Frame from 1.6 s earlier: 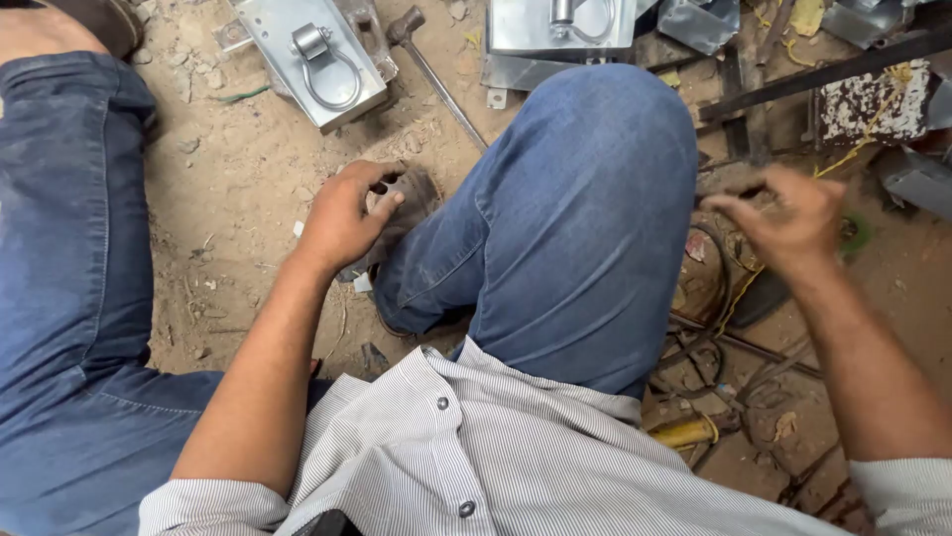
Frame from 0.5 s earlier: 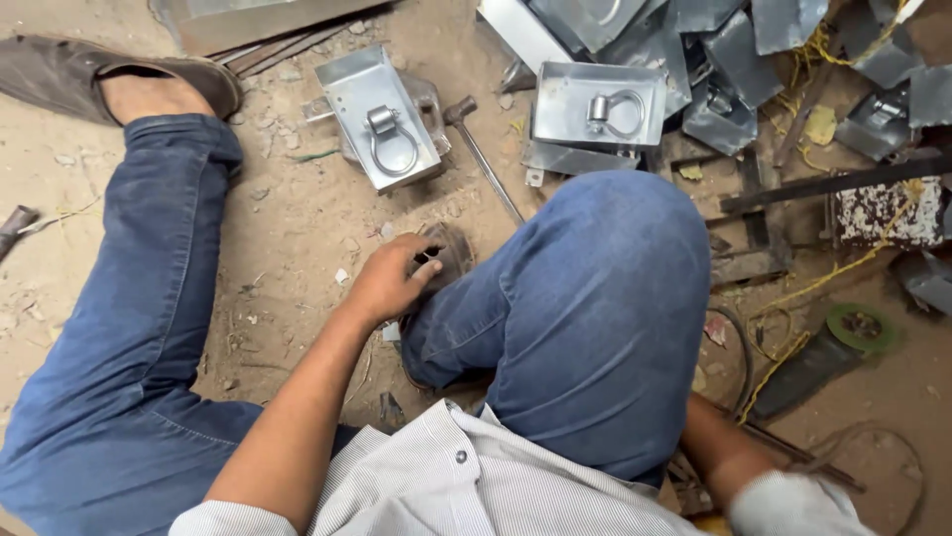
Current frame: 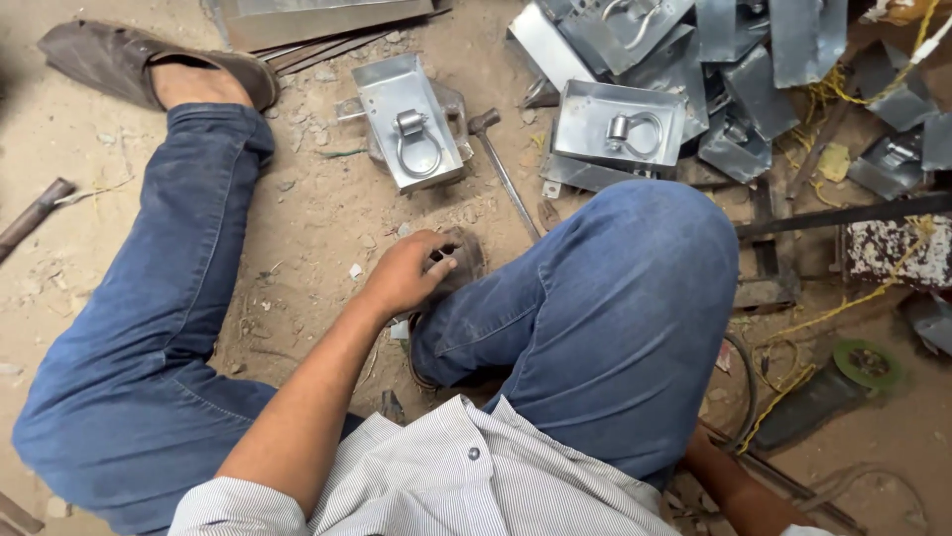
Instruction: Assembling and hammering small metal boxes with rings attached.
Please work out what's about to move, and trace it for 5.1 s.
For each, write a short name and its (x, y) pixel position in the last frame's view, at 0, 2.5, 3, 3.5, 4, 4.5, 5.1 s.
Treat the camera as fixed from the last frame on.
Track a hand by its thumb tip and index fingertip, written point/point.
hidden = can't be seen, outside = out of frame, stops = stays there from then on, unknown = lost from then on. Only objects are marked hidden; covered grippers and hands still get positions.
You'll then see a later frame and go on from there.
metal box with ring handle: (408, 124) (408, 124) (404, 144) (408, 145) (417, 162) (423, 164) (427, 160)
open-ended wrench: hidden hidden hidden (501, 80) (466, 165) (461, 112) (474, 138)
left hand: (452, 266)/(453, 246) (451, 276)/(452, 254) (452, 215)/(432, 182) (447, 200)/(438, 180) (410, 107)/(410, 100) (413, 106)/(413, 98) (413, 94)/(410, 95)

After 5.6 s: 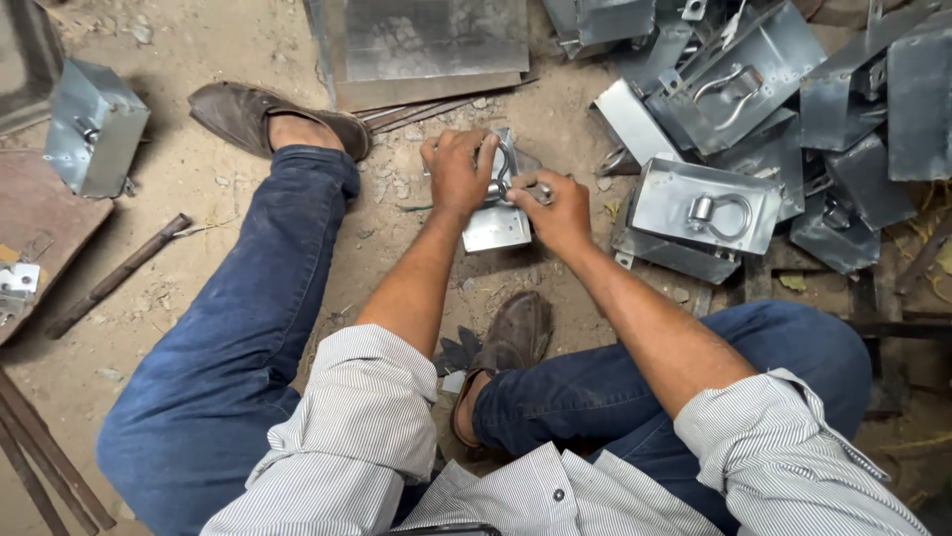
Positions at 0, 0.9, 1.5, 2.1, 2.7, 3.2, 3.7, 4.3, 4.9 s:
open-ended wrench: (535, 192) (527, 203) (517, 193) (506, 193) (517, 200) (517, 199) (515, 199) (516, 190) (519, 184)
left hand: (495, 139)/(489, 134) (489, 136)/(486, 131) (489, 137)/(487, 130) (498, 141)/(492, 135) (495, 139)/(494, 131) (501, 140)/(497, 131) (508, 145)/(494, 135) (512, 144)/(492, 133) (521, 152)/(506, 142)
right hand: (513, 191)/(520, 180) (533, 215)/(532, 213) (524, 201)/(519, 192) (517, 200)/(511, 193) (523, 213)/(518, 200) (524, 209)/(519, 196) (516, 213)/(514, 199) (519, 206)/(516, 195) (522, 187)/(534, 182)

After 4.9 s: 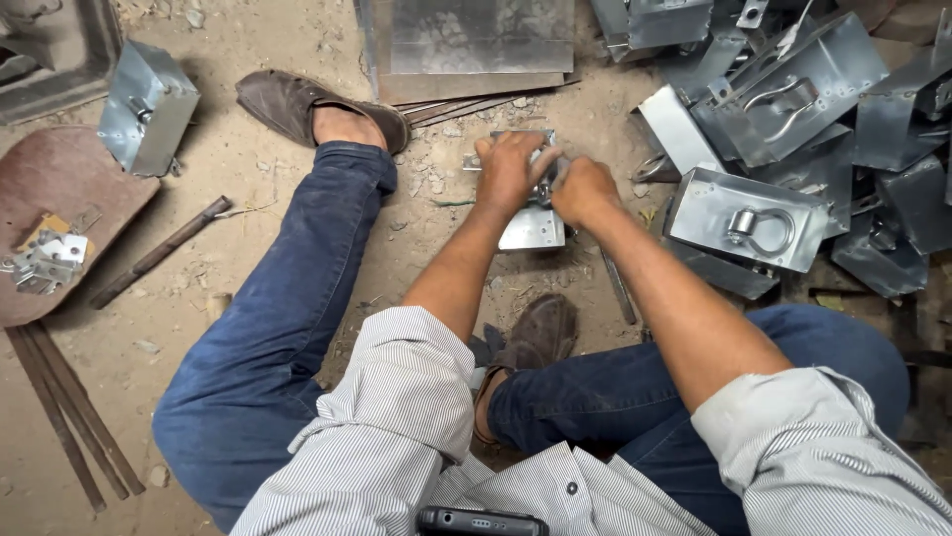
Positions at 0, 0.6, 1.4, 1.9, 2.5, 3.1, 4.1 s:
open-ended wrench: (553, 185) (549, 189) (551, 187) (552, 191) (573, 190) (544, 206) (596, 186)
left hand: (559, 152)/(544, 141) (548, 144)/(534, 140) (551, 147)/(539, 135) (546, 143)/(546, 140) (540, 149)/(541, 144) (542, 149)/(542, 142) (548, 143)/(547, 136)
right hand: (557, 188)/(569, 184) (552, 202)/(552, 193) (559, 184)/(568, 180) (558, 199)/(568, 195) (565, 194)/(573, 197) (543, 199)/(556, 199) (610, 170)/(616, 172)

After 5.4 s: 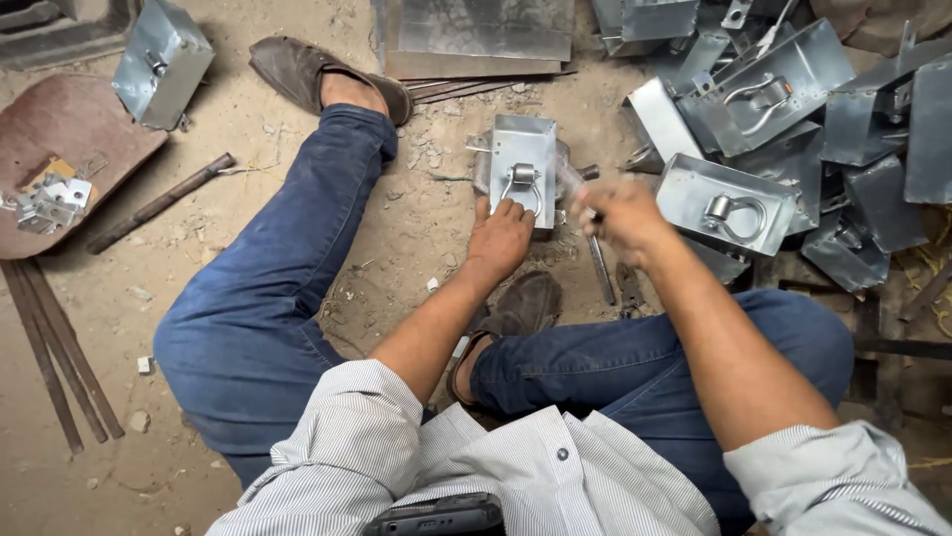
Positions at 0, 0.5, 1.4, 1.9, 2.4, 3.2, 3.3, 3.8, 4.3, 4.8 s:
metal box with ring handle: (522, 170) (524, 167) (507, 163) (519, 178) (510, 150) (506, 153) stops
ball-peen hammer: (593, 244) (593, 244) (593, 244) (575, 212) (573, 208) (600, 185) (597, 171) (610, 198) (547, 224) (550, 220)
open-ended wrench: (574, 183) (526, 182) (590, 278) (577, 296) stops
left hand: (519, 229)/(525, 222) (524, 232)/(524, 225) (520, 158)/(526, 157) (541, 152)/(531, 137) (505, 159)/(505, 152) (517, 221)/(503, 195) (523, 218)/(514, 194) (511, 171)/(513, 171) (512, 175)/(514, 182) (517, 211)/(515, 209)
right hand: (598, 186)/(587, 186) (567, 181)/(561, 178) (587, 259)/(594, 254) (579, 225)/(584, 235) (581, 219)/(584, 222) (596, 194)/(592, 196) (599, 188)/(587, 181) (596, 216)/(586, 213) (565, 244)/(562, 237) (552, 230)/(547, 233)

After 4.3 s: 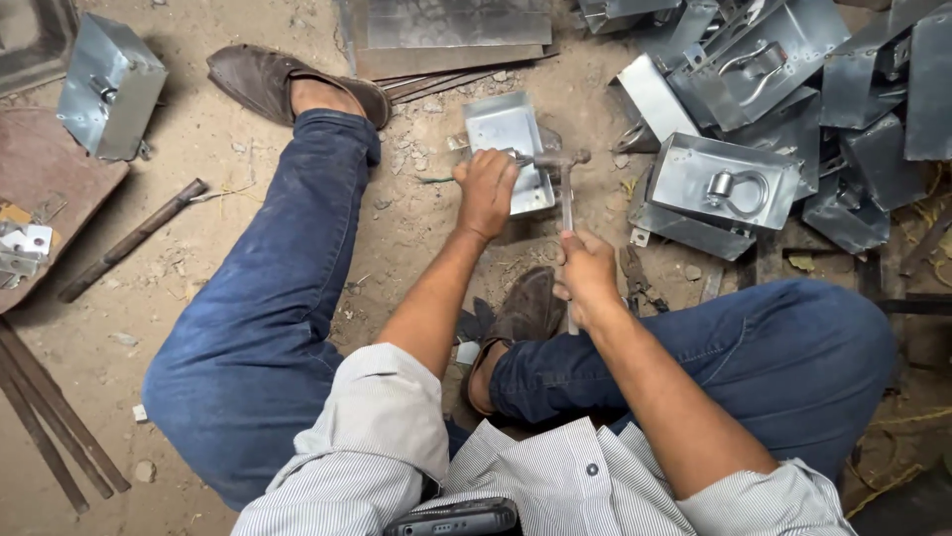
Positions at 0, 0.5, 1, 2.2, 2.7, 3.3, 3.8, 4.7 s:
ball-peen hammer: (567, 223) (569, 221) (528, 200) (630, 175) (624, 181) (624, 182) (612, 195) (605, 189)
left hand: (518, 172)/(520, 178) (527, 209)/(523, 207) (535, 213)/(521, 209) (493, 161)/(488, 143) (480, 117)/(476, 119) (485, 136)/(477, 130) (554, 237)/(530, 199) (479, 185)/(484, 167)
right hand: (580, 239)/(576, 231) (567, 226)/(562, 229) (550, 217)/(556, 195) (610, 183)/(603, 194) (603, 189)/(597, 192) (602, 183)/(597, 185) (594, 187)/(591, 187) (608, 169)/(595, 192)

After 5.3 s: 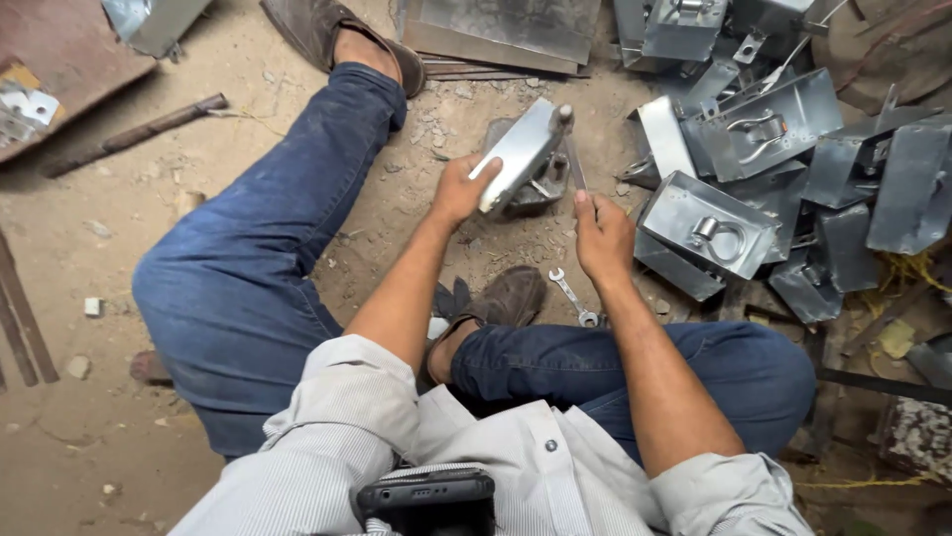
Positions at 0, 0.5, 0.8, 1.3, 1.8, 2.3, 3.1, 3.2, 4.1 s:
metal box with ring handle: (518, 155) (522, 149) (525, 143) (529, 143) (529, 146) (530, 146) (543, 174) (544, 165) (538, 146)
ball-peen hammer: (580, 186) (584, 186) (568, 177) (593, 155) (620, 115) (629, 123) (683, 178) (688, 175) (633, 175)
left hand: (502, 162)/(502, 170) (511, 151)/(501, 158) (513, 149)/(501, 154) (517, 147)/(455, 105) (515, 149)/(449, 112) (516, 147)/(453, 112) (555, 207)/(556, 170) (557, 205)/(559, 168) (535, 226)/(546, 189)
right hand: (580, 193)/(579, 213) (589, 195)/(584, 220) (583, 176)/(578, 199) (600, 167)/(586, 190) (618, 137)/(605, 167) (617, 144)/(602, 179) (684, 188)/(662, 223) (688, 186)/(663, 222) (641, 194)/(621, 221)

